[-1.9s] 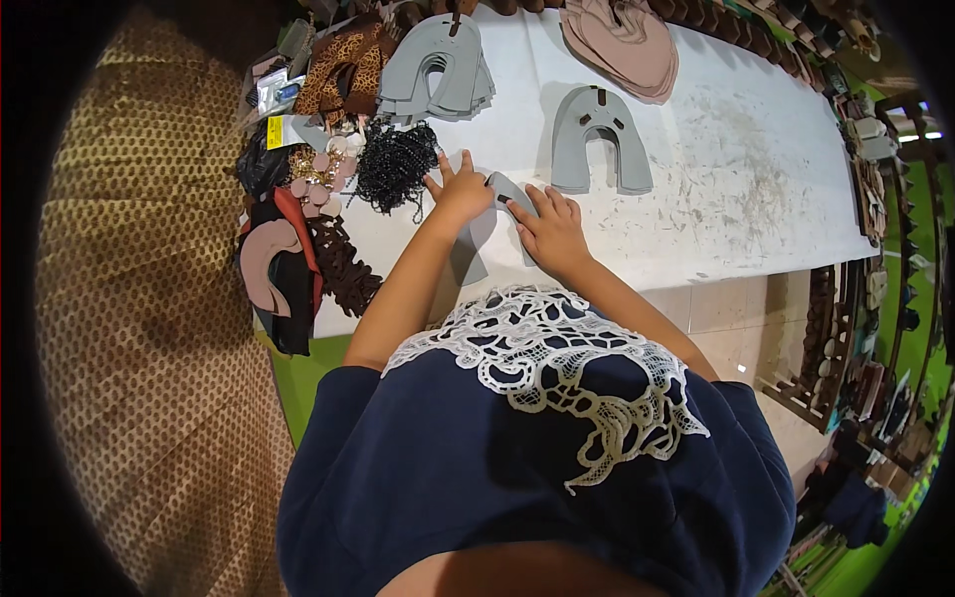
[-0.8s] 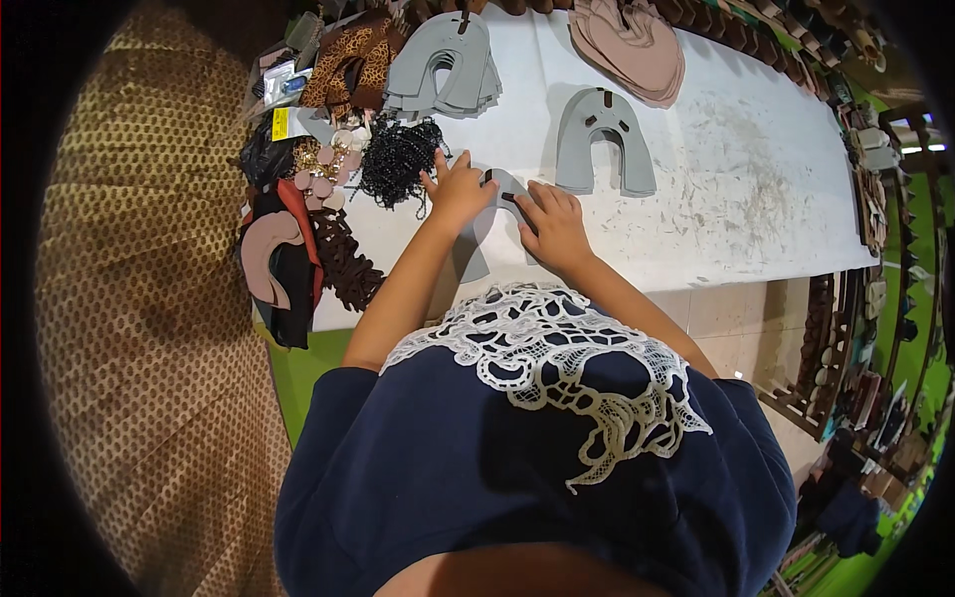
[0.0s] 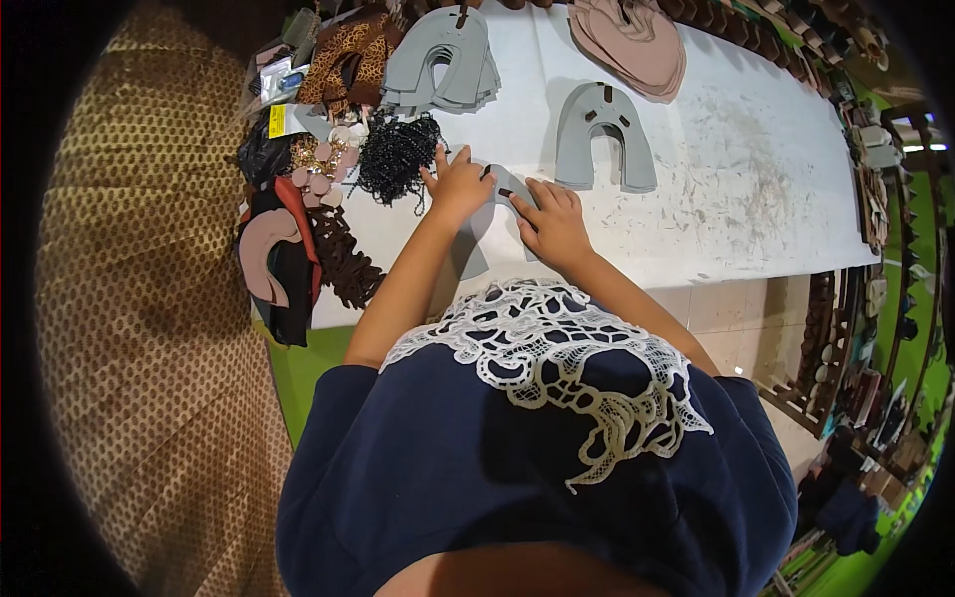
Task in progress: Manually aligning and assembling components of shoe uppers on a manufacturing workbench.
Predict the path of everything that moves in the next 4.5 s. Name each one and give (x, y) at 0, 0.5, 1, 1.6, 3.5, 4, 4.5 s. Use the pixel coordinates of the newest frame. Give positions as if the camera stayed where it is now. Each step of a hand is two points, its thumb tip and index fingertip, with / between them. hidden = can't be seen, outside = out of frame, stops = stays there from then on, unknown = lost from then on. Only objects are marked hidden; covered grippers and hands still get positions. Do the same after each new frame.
left hand: (493, 181)/(479, 178) (499, 192)/(482, 183) (498, 172)/(480, 173) (482, 182)/(485, 179) (494, 194)/(483, 183) stops

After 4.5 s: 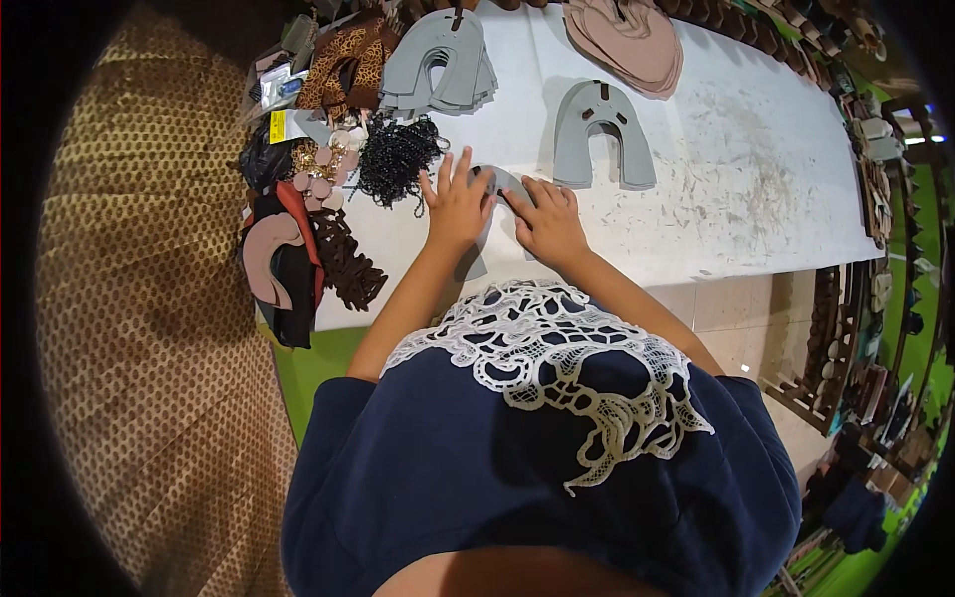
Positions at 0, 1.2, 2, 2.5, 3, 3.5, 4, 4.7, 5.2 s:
small dark brown strip: hidden hidden hidden hidden hidden (380, 254) (402, 232) (452, 235) (476, 200)
left hand: (492, 201)/(485, 169) (504, 223)/(482, 186) unknown
right hand: (522, 221)/(511, 195) (516, 219)/(512, 192) (522, 230)/(523, 205) (486, 243)/(484, 237) (390, 264)/(380, 257) (391, 251)/(390, 242) (413, 226)/(420, 220) (465, 224)/(468, 219) (503, 207)/(503, 201)

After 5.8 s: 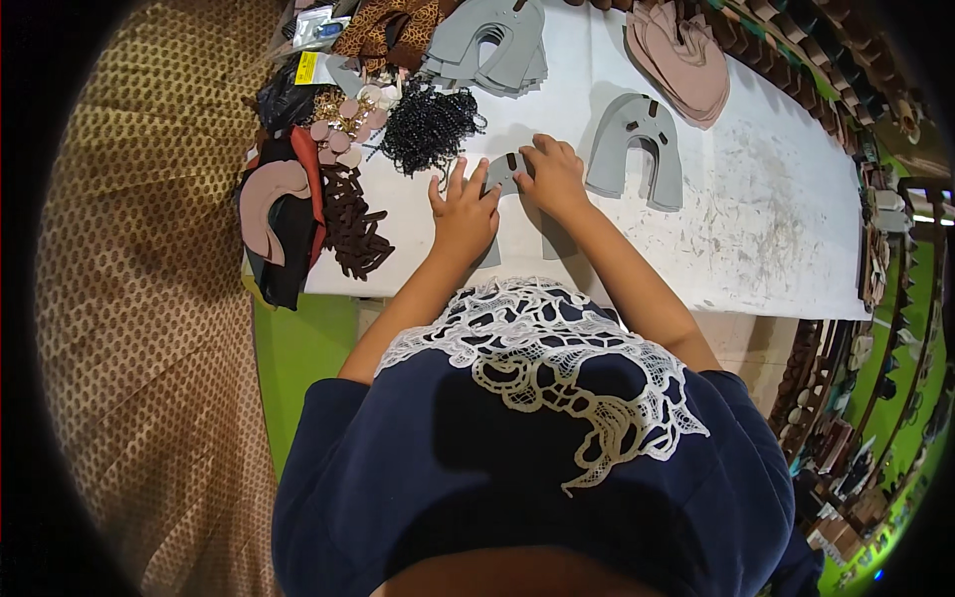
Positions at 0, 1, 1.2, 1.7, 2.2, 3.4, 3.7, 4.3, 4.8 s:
left hand: (493, 205)/(498, 193) (504, 215)/(500, 190) (505, 221)/(498, 191) (503, 219)/(499, 188) (507, 226)/(499, 189) (507, 226)/(491, 189) unknown
right hand: (519, 176)/(524, 156) (501, 162)/(504, 155) (499, 154)/(506, 133) (498, 181)/(507, 172) (504, 155)/(497, 133) (506, 172)/(491, 147) (511, 168)/(495, 144) (513, 167)/(505, 156) (497, 190)/(501, 156)

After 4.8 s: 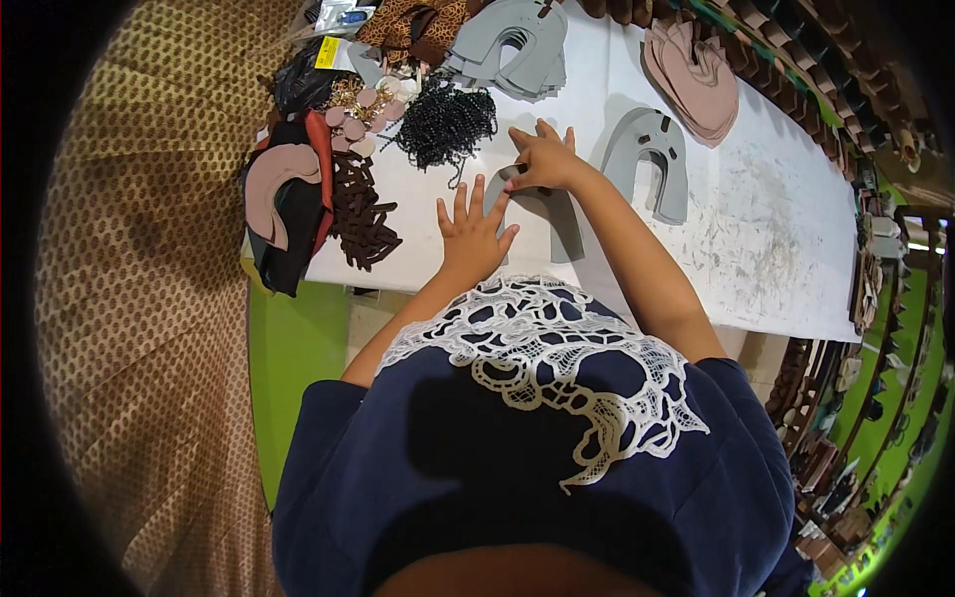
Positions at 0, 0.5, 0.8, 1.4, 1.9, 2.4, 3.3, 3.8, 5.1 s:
grey U-shaped shoe upper: (530, 193) (530, 193) (530, 193) (530, 193) (530, 193) (530, 193) (530, 193) (532, 183) (663, 141)
small dark brown strip: (526, 166) (526, 166) (526, 166) (526, 166) (526, 166) (526, 166) (526, 166) (528, 164) (664, 125)
small dark brown strip: (509, 187) (511, 185) (512, 184) (509, 185) (509, 187) (509, 189) (510, 186) (507, 188) (636, 140)
right hand: (507, 192)/(513, 159) (517, 183)/(520, 167) (520, 182)/(522, 167) (559, 198)/(553, 187) (556, 204)/(548, 187) (518, 212)/(516, 187) (544, 215)/(550, 191) (555, 204)/(563, 186) (678, 171)/(688, 167)

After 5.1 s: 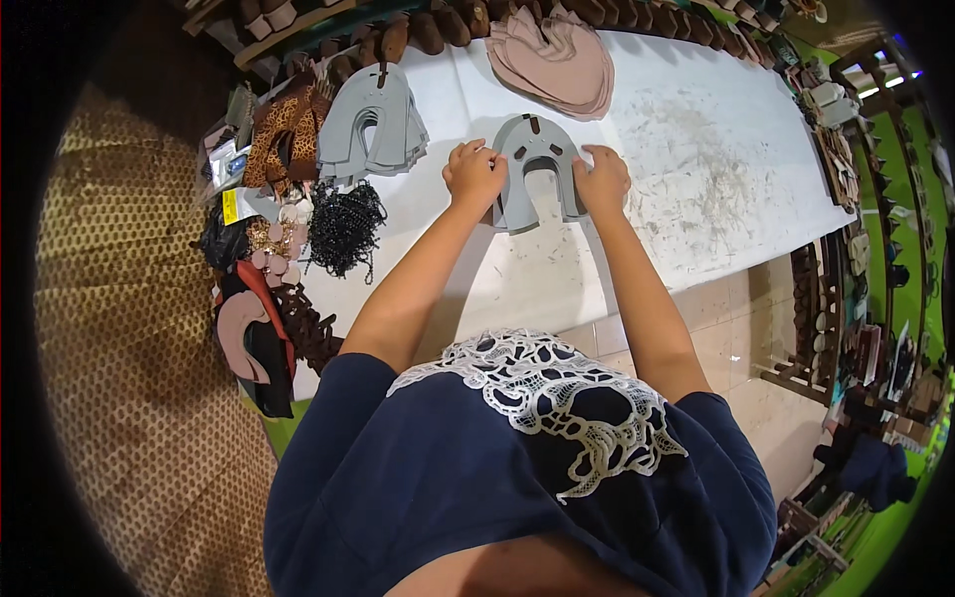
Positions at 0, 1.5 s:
left hand: (502, 161)/(496, 161) (354, 173)/(348, 160)
right hand: (575, 159)/(586, 149) (438, 181)/(432, 159)

